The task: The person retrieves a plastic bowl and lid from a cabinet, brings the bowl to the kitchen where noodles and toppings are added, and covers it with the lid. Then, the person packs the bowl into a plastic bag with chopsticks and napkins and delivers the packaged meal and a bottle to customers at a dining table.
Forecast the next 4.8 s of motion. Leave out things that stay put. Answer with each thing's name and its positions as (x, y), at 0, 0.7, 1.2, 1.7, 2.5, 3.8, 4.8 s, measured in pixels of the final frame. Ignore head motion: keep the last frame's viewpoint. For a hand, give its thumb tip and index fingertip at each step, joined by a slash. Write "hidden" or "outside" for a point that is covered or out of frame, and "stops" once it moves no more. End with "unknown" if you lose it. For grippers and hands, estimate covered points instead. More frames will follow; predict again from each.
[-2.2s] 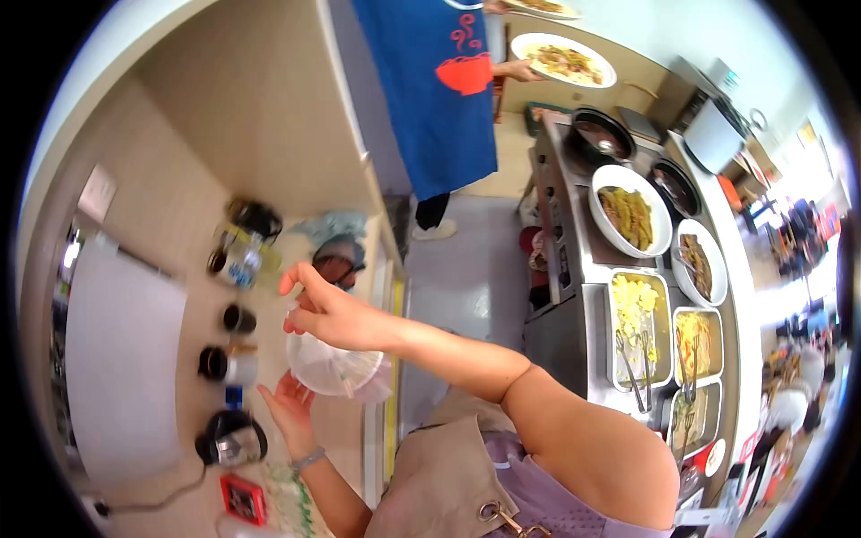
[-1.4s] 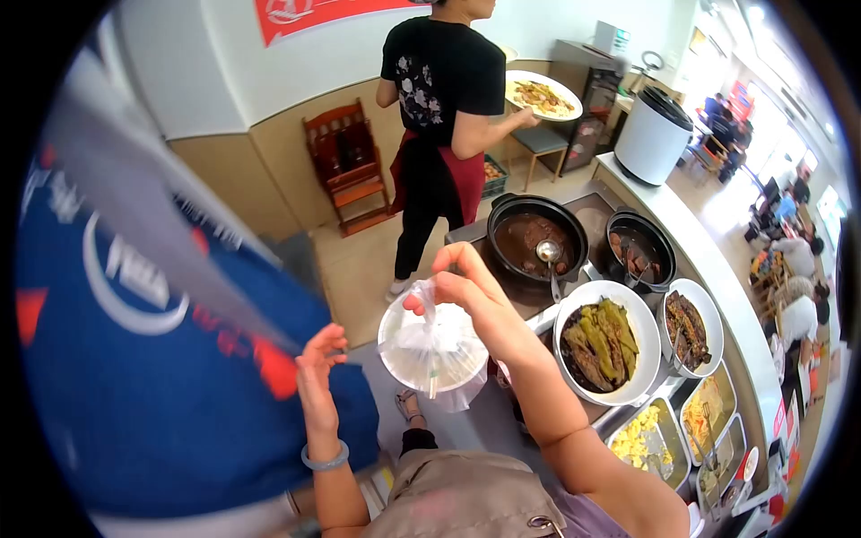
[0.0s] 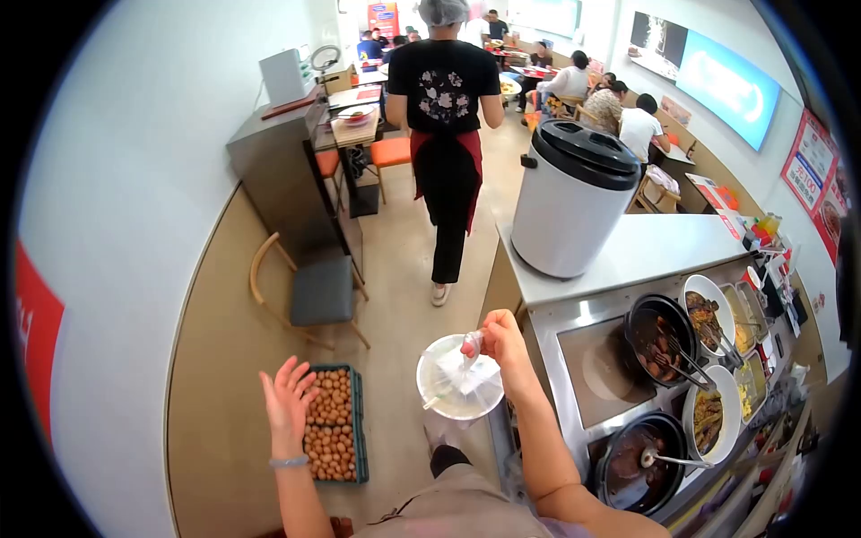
lidded plastic bowl packed in a clear bag with chopsticks and napkins: (460, 377) (451, 133) (489, 85) (507, 66) (506, 50) (509, 47) (521, 56)
left hand: (259, 371)/(291, 358) (315, 170)/(332, 176) (394, 81)/(402, 85) (412, 71)/(417, 74) (438, 56)/(441, 59) (470, 43)/(471, 45) unknown
right hand: (491, 323)/(485, 326) (474, 116)/(472, 119) (501, 77)/(499, 79) (516, 61)/(516, 62) (513, 46)/(513, 47) (515, 46)/(516, 47) (527, 54)/(528, 55)

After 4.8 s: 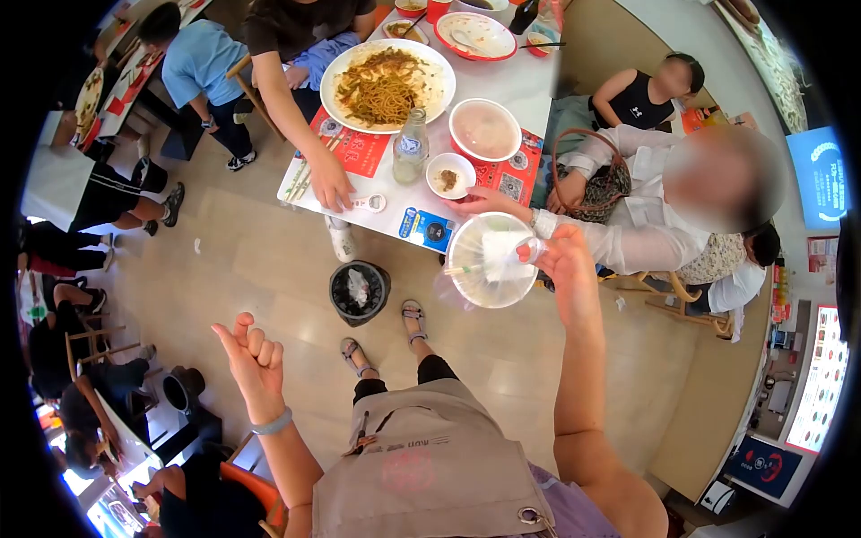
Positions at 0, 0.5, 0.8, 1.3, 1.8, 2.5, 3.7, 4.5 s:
lidded plastic bowl packed in a clear bag with chopsticks and napkins: (491, 260) (490, 232) (487, 222) (488, 203) (491, 205) hidden hidden hidden
clear glass soda bottle with blue label: (410, 148) (410, 148) (410, 148) (409, 153) (369, 229) (615, 461) (671, 533) (689, 530)
right hand: (556, 240)/(553, 235) (547, 212)/(542, 207) (535, 205)/(533, 199) (533, 191)/(531, 184) (525, 212)/(528, 195) (597, 475)/(600, 470) (675, 534)/(675, 535) (692, 531)/(692, 532)

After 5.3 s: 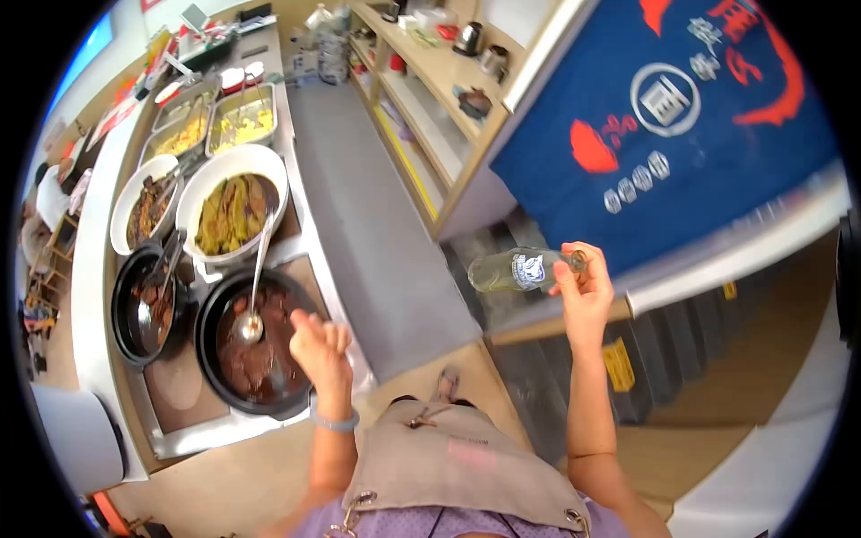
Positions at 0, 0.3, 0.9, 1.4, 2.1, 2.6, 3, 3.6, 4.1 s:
clear glass soda bottle with blue label: (522, 270) (476, 139) (506, 85) (529, 110) hidden hidden hidden (527, 105) (527, 105)
empty translucent plastic bag: hidden hidden hidden hidden hidden (317, 43) (303, 40) (330, 31) (382, 66)
left hand: (290, 312)/(313, 346) (280, 257)/(305, 277) (321, 37)/(329, 50) (332, 10)/(337, 17) (275, 10)/(282, 12) (271, 21)/(279, 21) (281, 18)/(291, 16) (361, 19)/(345, 34) (422, 78)/(394, 92)
right hand: (559, 262)/(567, 249) (501, 116)/(505, 108) (510, 58)/(517, 62) (530, 82)/(542, 86) (339, 12)/(339, 15) (317, 39)/(317, 41) (302, 46)/(303, 45) (345, 30)/(347, 33) (393, 54)/(397, 60)

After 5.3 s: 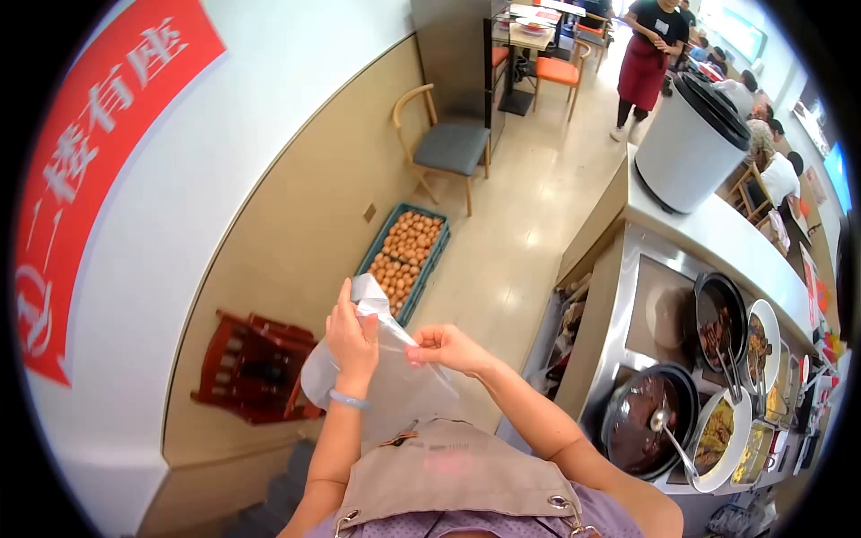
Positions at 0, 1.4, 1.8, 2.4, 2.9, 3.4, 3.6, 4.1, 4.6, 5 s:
empty translucent plastic bag: (377, 360) (578, 44) (613, 45) (648, 56) (670, 43) (685, 49) (694, 54) (716, 64) (728, 82) (727, 87)
left hand: (379, 311)/(350, 280) (582, 39)/(582, 40) (591, 39)/(592, 37) (646, 48)/(646, 49) (665, 34)/(666, 34) (680, 41)/(681, 42) (689, 48)/(688, 49) (713, 58)/(715, 61) (724, 77)/(725, 79) (724, 80)/(726, 83)
right hand: (413, 350)/(412, 350) (589, 46)/(593, 49) (639, 50)/(639, 51) (661, 58)/(662, 58) (681, 47)/(682, 47) (693, 55)/(693, 55) (703, 59)/(703, 61) (722, 71)/(722, 72) (735, 86)/(733, 85) (734, 93)/(735, 95)

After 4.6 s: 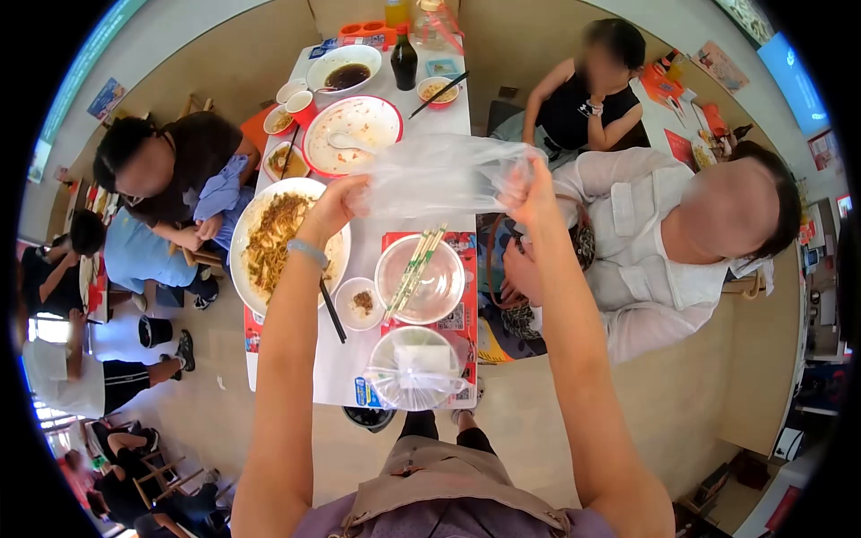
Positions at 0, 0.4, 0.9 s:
empty translucent plastic bag: (441, 176) (429, 178) (425, 193)
left hand: (354, 178)/(361, 175) (344, 172)/(360, 161) (374, 188)/(380, 177)
right hand: (526, 155)/(521, 170) (511, 160)/(497, 151) (500, 183)/(486, 168)

